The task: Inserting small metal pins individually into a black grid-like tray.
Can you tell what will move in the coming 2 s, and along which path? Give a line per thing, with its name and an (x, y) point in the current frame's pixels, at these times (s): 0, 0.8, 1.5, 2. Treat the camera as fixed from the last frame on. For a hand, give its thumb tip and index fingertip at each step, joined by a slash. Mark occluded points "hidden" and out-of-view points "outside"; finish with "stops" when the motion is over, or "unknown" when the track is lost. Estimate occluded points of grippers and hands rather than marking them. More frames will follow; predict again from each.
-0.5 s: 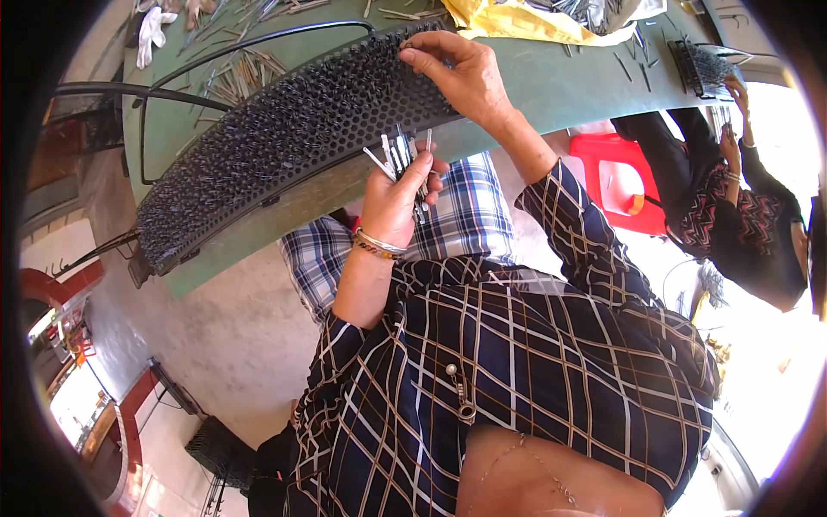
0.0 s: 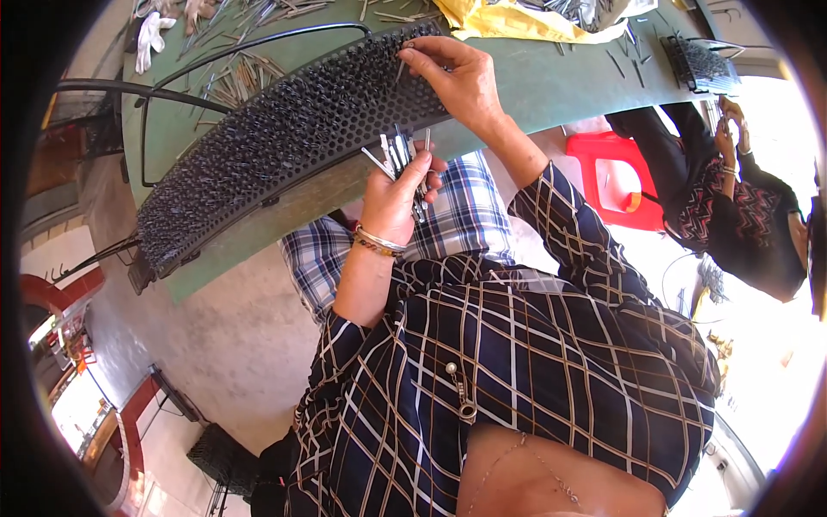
bundle of metal pins: (403, 165) (401, 162) (413, 146) (419, 157)
single metal pin: (401, 69) (409, 62) (417, 57) hidden
left hand: (427, 154)/(431, 149) (426, 152)/(431, 147) (436, 132)/(443, 128) (438, 145)/(450, 147)
right hand: (408, 58)/(411, 48) (409, 69)/(406, 54) (418, 39)/(416, 24) (401, 68)/(397, 54)

